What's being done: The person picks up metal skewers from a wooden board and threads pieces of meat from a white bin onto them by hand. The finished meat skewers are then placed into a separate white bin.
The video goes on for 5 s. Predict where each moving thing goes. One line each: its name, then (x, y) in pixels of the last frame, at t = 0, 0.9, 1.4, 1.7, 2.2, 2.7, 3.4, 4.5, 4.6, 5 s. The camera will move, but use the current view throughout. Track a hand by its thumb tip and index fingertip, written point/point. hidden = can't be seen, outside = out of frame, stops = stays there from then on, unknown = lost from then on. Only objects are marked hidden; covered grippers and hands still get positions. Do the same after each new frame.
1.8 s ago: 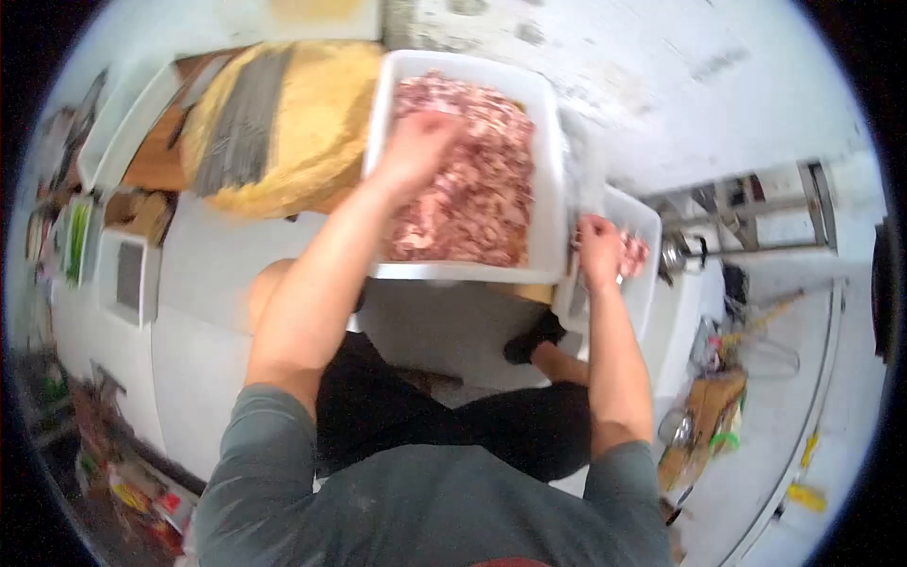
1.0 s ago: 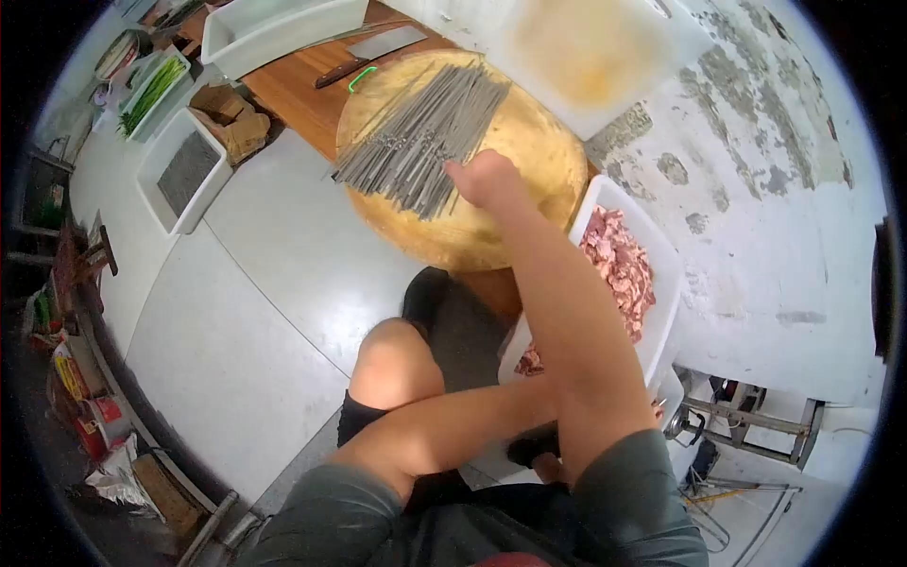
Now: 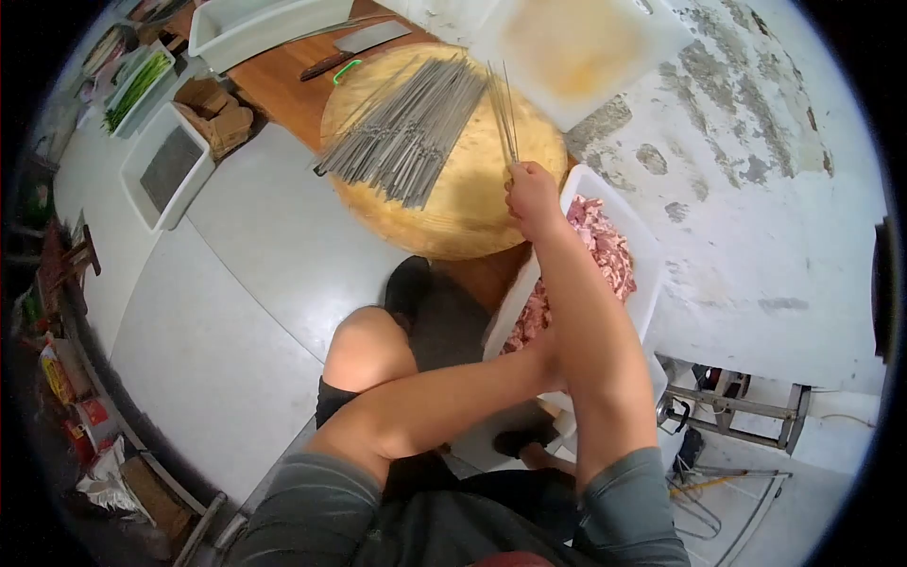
bunch of metal skewers: (506, 125) (695, 373) (692, 383) (690, 380) (695, 379) (708, 399) (709, 412) (700, 408) (700, 403) (678, 376)
left hand: (599, 362)/(612, 350) (577, 360)/(578, 343) (564, 316)/(561, 296) (550, 327)/(553, 308) (565, 326)/(564, 290) (523, 360)/(522, 322) (522, 366)/(505, 339) (594, 370)/(586, 364) (610, 349)/(604, 349) (620, 318)/(620, 322)
right hand: (511, 166)/(508, 172) (654, 416)/(656, 414) (659, 418)/(657, 415) (655, 423)/(652, 422) (659, 421)/(656, 418) (670, 435)/(668, 431) (676, 438)/(673, 437) (673, 432)/(669, 430) (671, 431)/(667, 429) (643, 426)/(638, 426)

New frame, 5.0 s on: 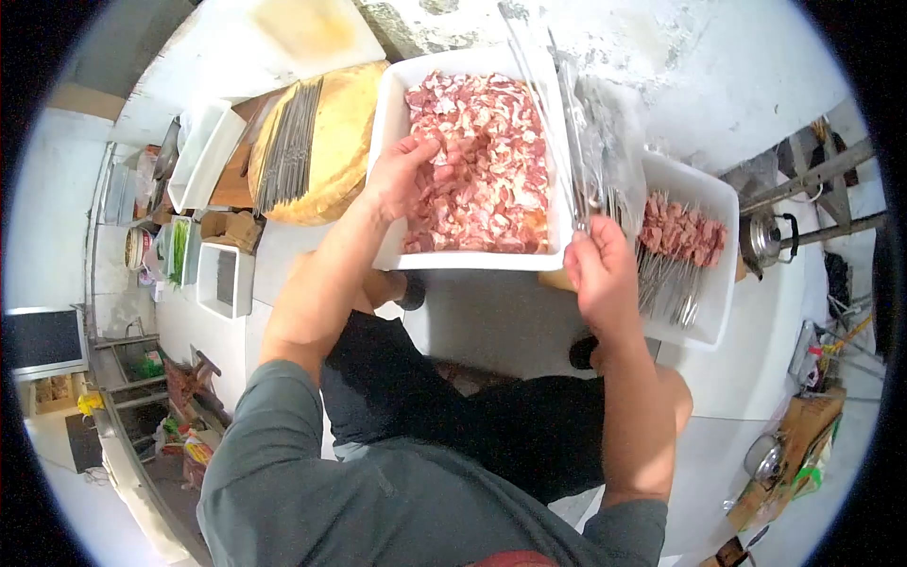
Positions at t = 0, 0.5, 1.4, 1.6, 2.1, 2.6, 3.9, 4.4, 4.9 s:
bunch of metal skewers: (567, 135) (519, 161) (491, 168) (492, 168) (487, 171) (491, 170) (493, 162) (494, 156) (496, 142)
pale fatty meat piece: (429, 139) (437, 112) (416, 106) (414, 104) (412, 108) (414, 109) (425, 117) (432, 116) (468, 139)
left hand: (434, 139)/(443, 142) (441, 121)/(446, 118) (418, 113)/(424, 103) (415, 112)/(421, 104) (411, 109)/(421, 105) (412, 108)/(421, 106) (416, 109)/(434, 110) (429, 116)/(445, 116) (466, 141)/(472, 150)
right hand: (577, 234)/(571, 238) (541, 245)/(541, 249) (523, 253)/(521, 248) (526, 254)/(525, 250) (523, 254)/(524, 252) (523, 255)/(524, 252) (522, 246)/(524, 247) (521, 244)/(520, 241) (517, 224)/(516, 227)

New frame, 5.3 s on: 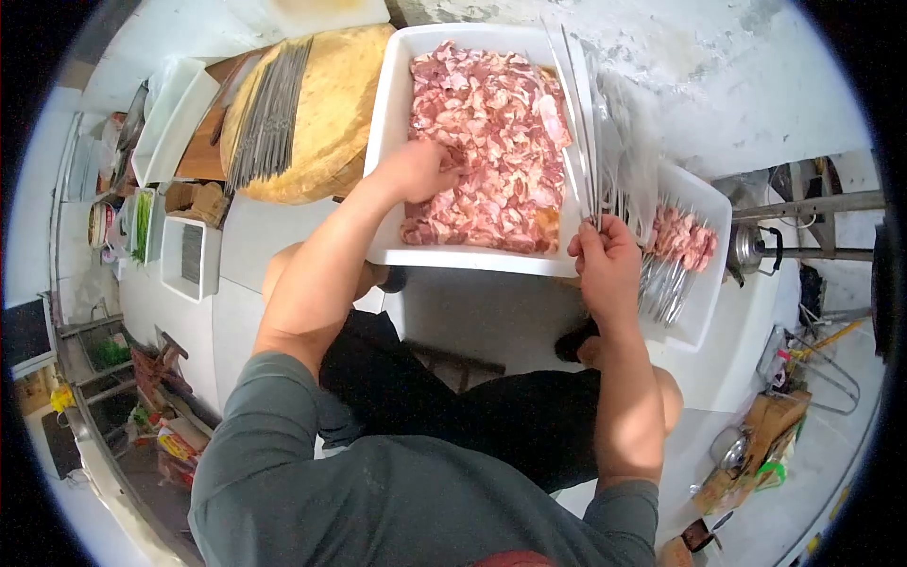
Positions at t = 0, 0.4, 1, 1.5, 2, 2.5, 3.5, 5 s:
bunch of metal skewers: (582, 130) (597, 137) (637, 145) (672, 171) (657, 169) (592, 152) (537, 149) (538, 153)
pale fatty meat piece: (554, 120) (569, 124) (612, 125) (651, 142) (634, 141) (562, 142) (519, 153) (520, 158)
small pink meat piece: hidden hidden hidden hidden (513, 152) (460, 118) (453, 81) (456, 93)
left hand: (452, 180)/(441, 170) (462, 176)/(453, 169) (528, 188)/(537, 182) (528, 206)/(536, 183) (505, 148)/(516, 149) (468, 125)/(475, 122) (446, 83)/(464, 75) (469, 104)/(463, 76)
right hand: (583, 225)/(580, 229) (595, 230)/(591, 232) (629, 245)/(619, 245) (655, 264)/(646, 262) (645, 267)/(637, 266) (601, 256)/(595, 261) (571, 252)/(568, 256) (572, 254)/(570, 257)

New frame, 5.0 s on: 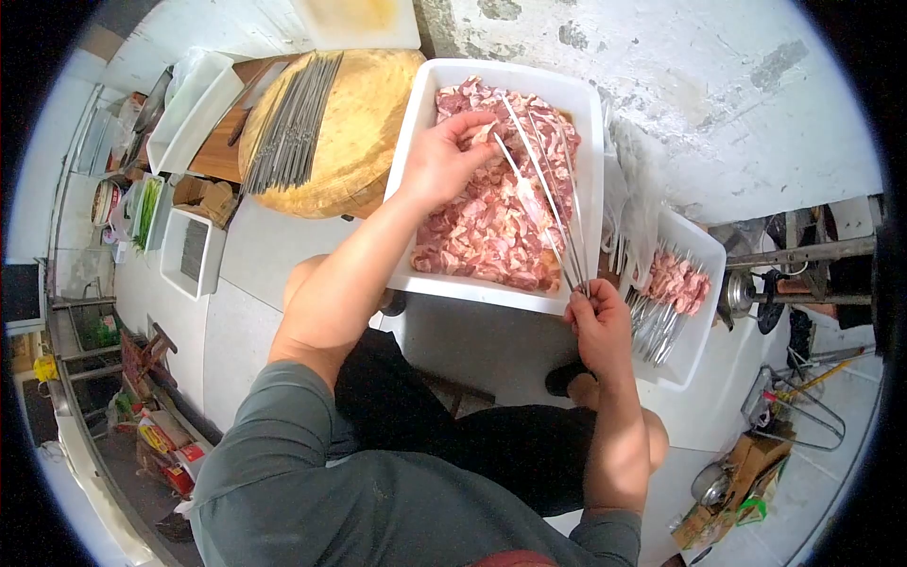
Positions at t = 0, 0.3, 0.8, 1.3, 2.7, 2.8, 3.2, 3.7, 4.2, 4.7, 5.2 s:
bunch of metal skewers: (551, 198) (555, 198) (558, 201) (553, 205) (588, 196) (589, 196) (589, 198) (592, 203) (594, 202) (553, 205) (545, 205)
pale fatty meat piece: (534, 201) (539, 200) (543, 203) (541, 211) (571, 200) (570, 200) (570, 200) (574, 202) (574, 202) (540, 218) (534, 217)
small pink meat piece: (483, 135) (492, 134) (499, 148) (494, 154) (561, 181) (560, 182) (560, 181) (564, 184) (564, 183) (528, 197) (521, 198)
red and white meat piece: hidden hidden hidden hidden hidden hidden hidden hidden (509, 213) (482, 135) (476, 139)
left hand: (494, 146)/(491, 119) (497, 145)/(499, 119) (491, 142)/(499, 125) (486, 143)/(496, 130) (482, 232)/(499, 213) (485, 234)/(501, 215) (493, 230)/(504, 215) (511, 245)/(507, 220) (511, 227)/(508, 219) (483, 136)/(493, 136) (476, 126)/(482, 126)
right hand: (575, 295)/(572, 297) (578, 294)/(575, 296) (579, 292)/(580, 300) (580, 297)/(583, 304) (607, 293)/(606, 296) (607, 294)/(604, 297) (605, 292)/(603, 297) (609, 296)/(606, 300) (609, 295)/(605, 298) (579, 297)/(579, 300) (574, 298)/(572, 300)

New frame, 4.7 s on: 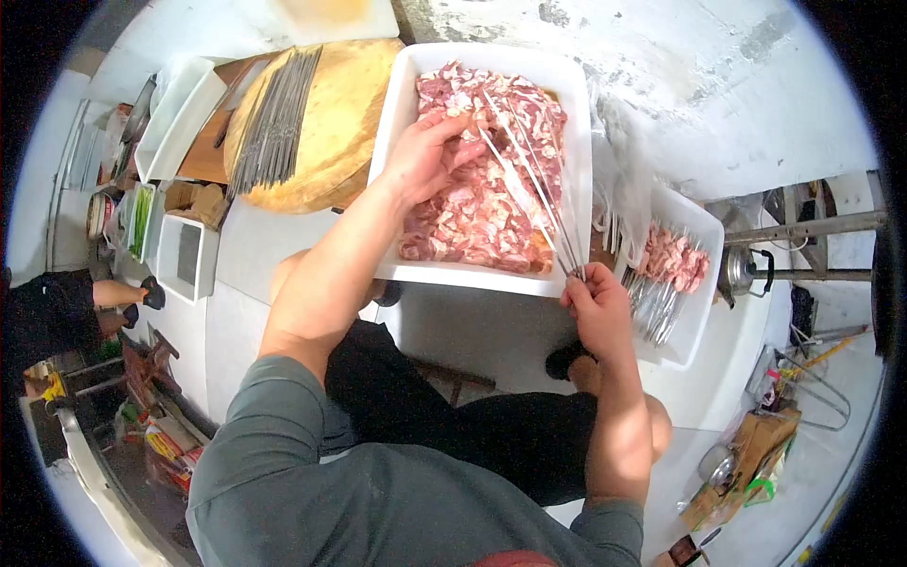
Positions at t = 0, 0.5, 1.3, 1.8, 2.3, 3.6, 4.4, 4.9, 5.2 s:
bunch of metal skewers: (539, 184) (530, 185) (525, 177) (523, 176) (525, 168) (518, 160) (524, 152) stops
pale fatty meat piece: (526, 198) (520, 197) (514, 195) (510, 191) (510, 181) (504, 174) (510, 176) (514, 158) (509, 166)
small pink meat piece: (512, 177) (505, 178) (498, 172) (495, 169) (496, 159) hidden hidden hidden hidden
red and white meat piece: (461, 116) (454, 120) (466, 130) (466, 131) (473, 136) (473, 128) (480, 128) (487, 127) (479, 128)
left hand: (461, 117)/(472, 117) (453, 108)/(460, 107) (462, 110)/(469, 112) (462, 108)/(471, 111) (470, 118)/(481, 121) (473, 118)/(485, 133) (491, 131)/(501, 136) (482, 127)/(496, 135) (483, 131)/(492, 138)
right hand: (570, 278)/(570, 281) (565, 279)/(563, 281) (553, 276)/(553, 276) (549, 271)/(549, 275) (547, 263)/(546, 266) (540, 258)/(537, 261) (538, 247)/(537, 256) (552, 246)/(550, 248) (547, 249)/(544, 250)

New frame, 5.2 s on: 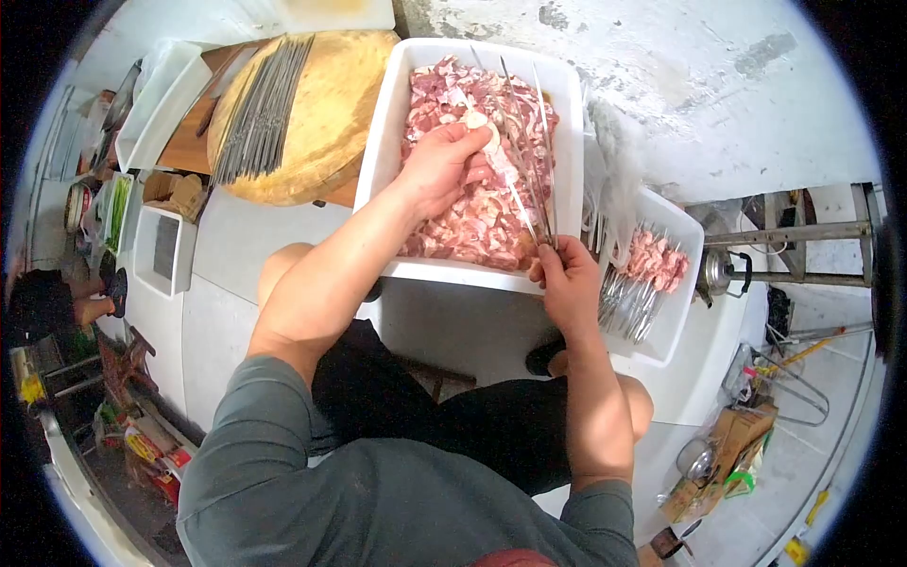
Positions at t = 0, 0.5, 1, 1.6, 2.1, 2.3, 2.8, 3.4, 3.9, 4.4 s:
bunch of metal skewers: (527, 156) (646, 191) (667, 239) (680, 276) (683, 281) (718, 281) (659, 213) (658, 178) (650, 181) (649, 181)
left hand: (484, 130)/(493, 137) (491, 169)/(487, 168) (479, 162)/(466, 151) (477, 137)/(474, 136) (484, 138)/(486, 139) (478, 134)/(480, 138) (473, 162)/(466, 156) (470, 210)/(481, 187) (485, 202)/(490, 183) (491, 196)/(491, 183)
right hand: (541, 249)/(537, 249) (611, 268)/(610, 259) (656, 303)/(645, 291) (657, 312)/(653, 315) (663, 319)/(661, 322) (687, 312)/(680, 314) (630, 287)/(625, 280) (623, 260)/(615, 255) stops

